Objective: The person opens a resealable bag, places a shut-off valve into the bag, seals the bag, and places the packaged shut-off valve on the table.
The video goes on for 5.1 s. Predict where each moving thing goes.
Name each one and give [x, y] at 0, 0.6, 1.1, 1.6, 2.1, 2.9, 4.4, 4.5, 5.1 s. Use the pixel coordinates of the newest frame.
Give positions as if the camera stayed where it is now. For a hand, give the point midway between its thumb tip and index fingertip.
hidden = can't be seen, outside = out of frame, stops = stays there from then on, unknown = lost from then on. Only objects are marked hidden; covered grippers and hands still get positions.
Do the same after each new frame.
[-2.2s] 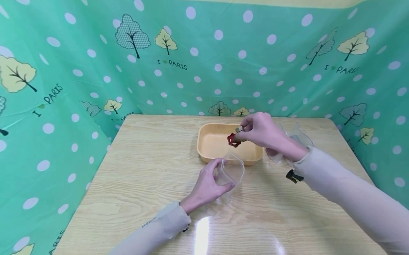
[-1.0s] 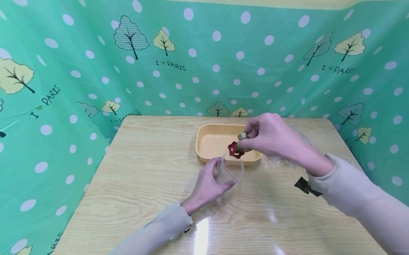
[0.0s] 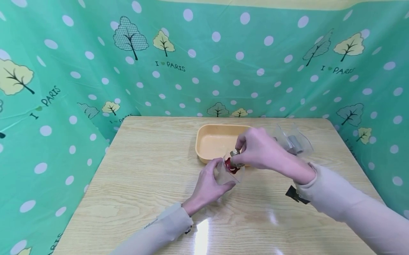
brass shut-off valve with red handwheel: [234, 161] [231, 163] [228, 166] [225, 169] [225, 171] [227, 170] [225, 175] stops
right hand: [234, 159] [232, 163] [228, 166] [228, 169] [228, 171] [229, 166] [227, 174] stops

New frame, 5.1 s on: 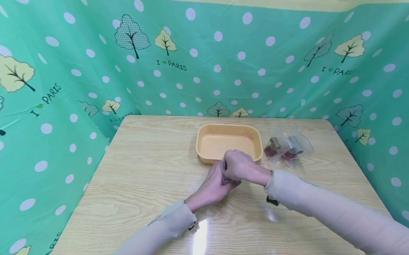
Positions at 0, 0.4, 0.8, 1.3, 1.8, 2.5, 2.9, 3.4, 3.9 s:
brass shut-off valve with red handwheel: [226, 175] [226, 175] [224, 176] [223, 177] [222, 180] [220, 180] [223, 184] [227, 187] [229, 186]
left hand: [233, 174] [233, 174] [232, 174] [229, 178] [227, 182] [220, 175] [212, 169] stops
right hand: [230, 172] [230, 172] [229, 170] [232, 175] [239, 190] [243, 178] [245, 175] [251, 170] [253, 169]

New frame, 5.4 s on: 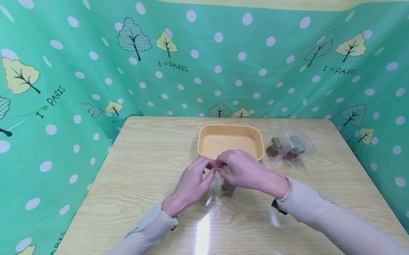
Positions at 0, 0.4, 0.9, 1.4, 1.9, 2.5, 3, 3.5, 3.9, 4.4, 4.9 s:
right hand: [215, 171] [218, 171] [220, 171] [224, 170] [224, 169] [227, 169] [230, 169] [229, 168] [232, 169] stops

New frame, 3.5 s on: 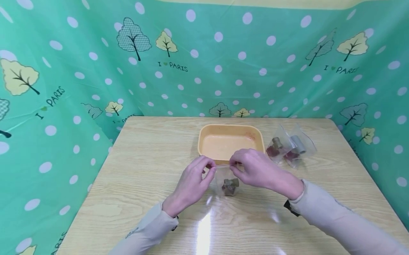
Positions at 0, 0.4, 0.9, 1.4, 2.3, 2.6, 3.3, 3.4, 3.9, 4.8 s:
right hand: [229, 169] [232, 170] [233, 170] [235, 170] [238, 170] [242, 171] [244, 171] stops

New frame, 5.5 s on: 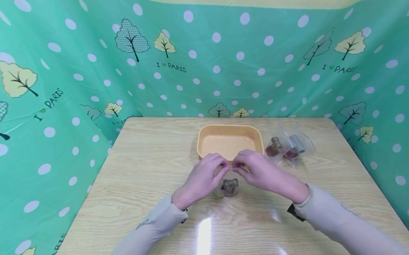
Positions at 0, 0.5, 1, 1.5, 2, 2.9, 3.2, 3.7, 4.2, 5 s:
brass shut-off valve with red handwheel: [229, 186] [229, 186] [229, 187] [229, 188] [228, 188] [233, 186] [238, 185] [249, 181] [258, 179] [271, 178]
clear resealable plastic bag: [229, 181] [229, 182] [229, 182] [228, 183] [228, 183] [231, 180] [236, 179] [248, 175] [259, 172] [273, 170]
left hand: [227, 170] [219, 173] [210, 172] stops
right hand: [231, 171] [233, 173] [234, 174] [231, 174] [232, 176] [237, 176] [243, 174] [256, 172] [268, 168] [284, 166]

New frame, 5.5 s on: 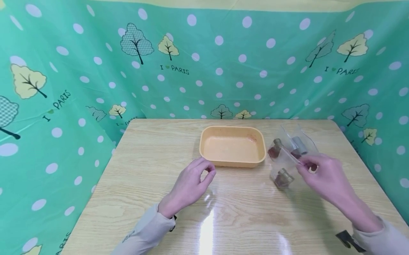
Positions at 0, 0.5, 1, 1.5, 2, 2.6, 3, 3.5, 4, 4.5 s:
brass shut-off valve with red handwheel: [283, 179] [295, 181] [311, 186] [318, 184] [322, 176] [317, 164] [313, 159] [311, 156] stops
clear resealable plastic bag: [285, 170] [298, 172] [314, 176] [321, 175] [326, 166] [321, 155] [317, 150] [314, 147] stops
right hand: [298, 167] [313, 168] [332, 174] [342, 174] [345, 164] [339, 150] [333, 142] [330, 139] [328, 138] unknown

